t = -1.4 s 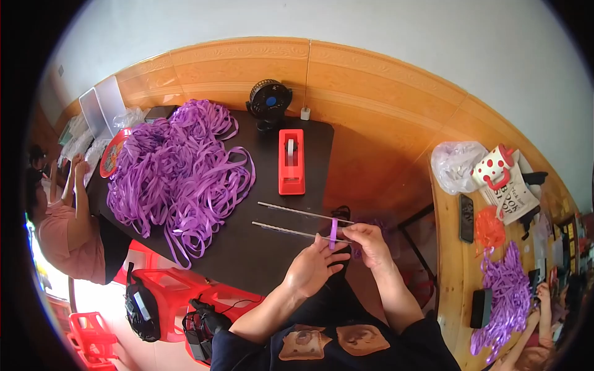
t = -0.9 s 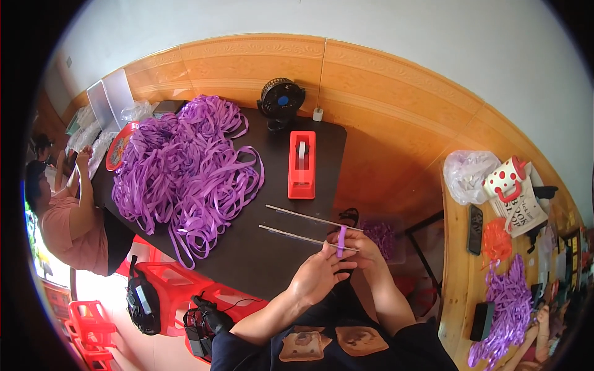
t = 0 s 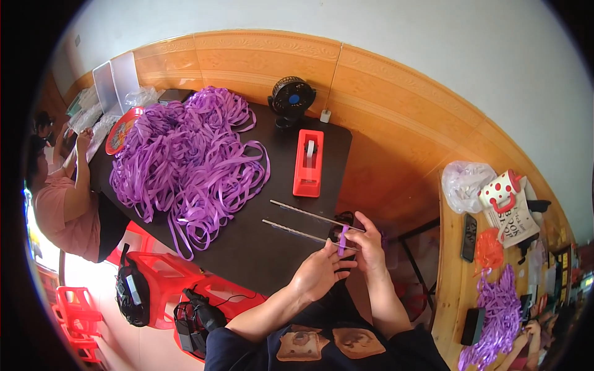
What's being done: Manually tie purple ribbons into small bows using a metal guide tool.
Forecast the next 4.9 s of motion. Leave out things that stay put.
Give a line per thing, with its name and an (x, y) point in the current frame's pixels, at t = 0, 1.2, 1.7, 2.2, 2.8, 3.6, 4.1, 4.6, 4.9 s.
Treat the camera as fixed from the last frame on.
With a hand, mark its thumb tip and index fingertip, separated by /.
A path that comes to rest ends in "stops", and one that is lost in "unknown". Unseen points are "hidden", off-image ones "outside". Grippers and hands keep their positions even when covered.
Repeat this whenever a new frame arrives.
small folded purple ribbon: (343, 239) (344, 239) (344, 239) (342, 244) (344, 242) (343, 240) (342, 240) (343, 237) (362, 242)
left hand: (328, 240)/(350, 246) (328, 241)/(350, 246) (329, 240)/(350, 247) (331, 241)/(349, 244) (332, 241)/(351, 245) (341, 258)/(350, 249) (339, 260)/(349, 248) (357, 295)/(367, 286) outside
right hand: (350, 232)/(356, 215) (346, 234)/(353, 213) (355, 225)/(353, 213) (339, 235)/(339, 234) (339, 232)/(340, 233) (348, 237)/(346, 236) (347, 233)/(345, 209) (355, 227)/(345, 211) (371, 231)/(366, 214)

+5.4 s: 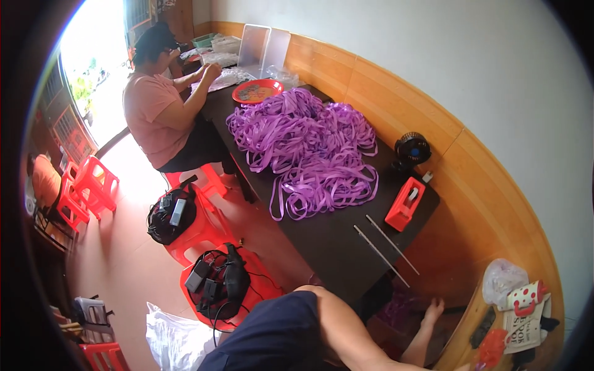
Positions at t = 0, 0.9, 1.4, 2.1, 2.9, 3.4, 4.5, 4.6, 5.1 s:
long purple ribbon loop: hidden hidden (388, 135) (366, 72) (365, 69) (412, 53) (356, 52) (346, 52) (310, 46)
left hand: (415, 348)/outside (354, 211)/(357, 204) (397, 107)/(399, 116) (376, 39)/(375, 49) (391, 24)/(392, 31) (411, 10)/(425, 19) (338, 12)/(347, 19) (325, 9)/(334, 15) (323, 6)/(331, 17)
right hand: (435, 298)/(440, 297) (383, 309)/(386, 304) (398, 318)/(400, 316) (404, 323)/(404, 321) (403, 317)/(402, 315) (410, 283)/(412, 277) (384, 179)/(380, 186) (386, 183)/(382, 192) (382, 172)/(377, 174)

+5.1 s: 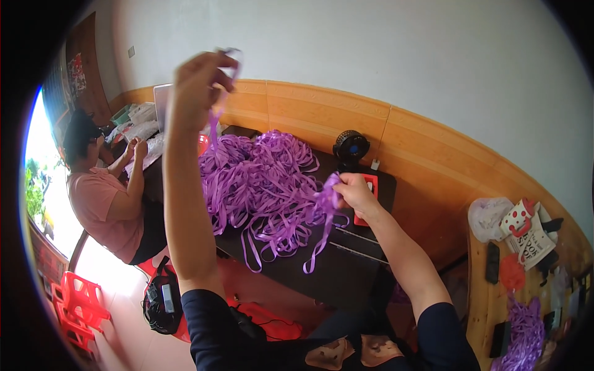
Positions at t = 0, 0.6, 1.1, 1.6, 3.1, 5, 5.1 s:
long purple ribbon loop: (221, 100) (418, 242) (429, 276) (416, 296) (416, 296) (384, 275) (383, 277)
left hand: (220, 54)/(231, 62) (399, 211)/(397, 222) (426, 272)/(424, 278) (410, 297)/(414, 300) (409, 301)/(413, 302) (382, 291)/(386, 289) (381, 295)/(385, 293)
right hand: (332, 184)/(329, 187) (438, 262)/(440, 258) (449, 285)/(455, 272) (423, 297)/(426, 292) (427, 290)/(429, 284) (377, 265)/(377, 264) (376, 268)/(375, 268)

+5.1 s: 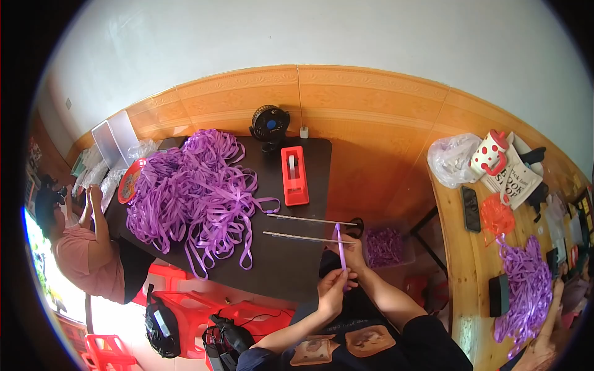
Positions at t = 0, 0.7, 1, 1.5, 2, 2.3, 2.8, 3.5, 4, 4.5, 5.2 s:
long purple ribbon loop: (342, 251) (337, 271) (336, 268) (336, 270) (339, 271) (340, 269) (347, 268) (373, 290) (366, 297) (340, 328) (339, 273)
left hand: (343, 272)/(349, 269) (332, 311)/(338, 313) (332, 315)/(338, 314) (328, 317)/(332, 316) (318, 310)/(318, 297) (327, 316)/(328, 302) (353, 308)/(354, 304) (374, 273)/(377, 283) (367, 306)/(375, 305) (363, 320)/(361, 325) (181, 240)/(185, 235)
right hand: (333, 243)/(332, 242) (338, 300)/(341, 299) (333, 317)/(335, 315) (339, 313)/(342, 314) (338, 316)/(340, 315) (340, 314)/(342, 312) (345, 322)/(348, 317) (388, 297)/(394, 282) (372, 308)/(376, 300) (367, 317)/(369, 311) (484, 263)/(481, 260)

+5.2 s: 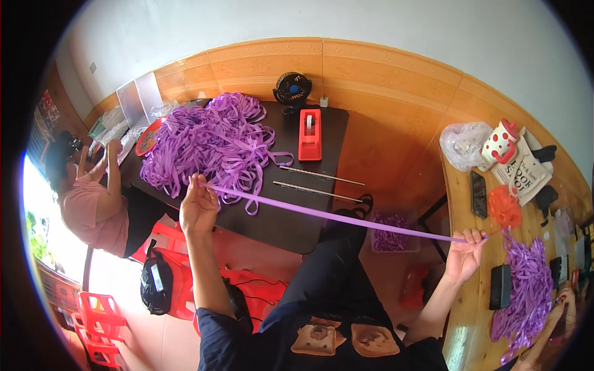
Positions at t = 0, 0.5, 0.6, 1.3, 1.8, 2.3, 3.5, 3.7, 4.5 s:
long purple ribbon loop: (339, 218) (340, 232) (338, 234) (332, 235) (333, 231) (363, 256) (348, 275) (347, 279) (352, 264)
left hand: (191, 181)/(196, 176) (202, 199)/(204, 195) (201, 200)/(204, 197) (214, 202)/(214, 208) (221, 202)/(223, 200) (301, 240)/(304, 237) (346, 266)/(350, 265) (344, 270)/(349, 267) (345, 258)/(348, 255)
right hand: (487, 240)/(484, 236) (483, 246)/(481, 242) (482, 247)/(480, 243) (481, 245)/(479, 240) (480, 243)/(477, 237) (439, 239)/(438, 230) (351, 274)/(361, 264) (350, 277)/(362, 267) (363, 264)/(367, 258)

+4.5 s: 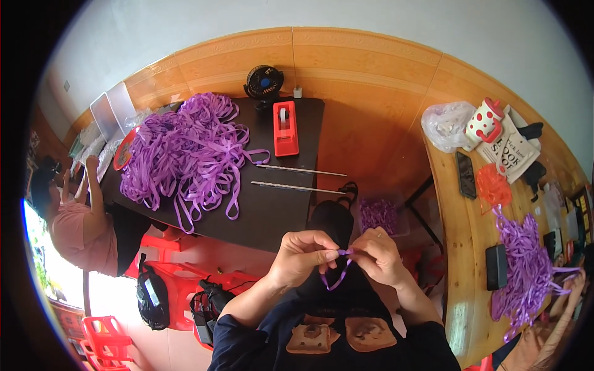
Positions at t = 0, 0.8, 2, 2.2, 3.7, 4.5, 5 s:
long purple ribbon loop: (341, 260) (354, 225) (335, 208) (332, 214) (324, 230) (327, 225) (325, 217)
left hand: (333, 254)/(336, 251) (353, 227)/(355, 227) (340, 229)/(344, 226) (336, 243)/(341, 240) (321, 255)/(321, 251) (326, 259)/(325, 255) (323, 260)/(320, 258)
right hand: (352, 258)/(356, 252) (364, 189)/(364, 186) (322, 186)/(324, 184) (322, 207)/(324, 206) (312, 291)/(315, 291) (338, 234)/(333, 224) (326, 242)/(322, 234)

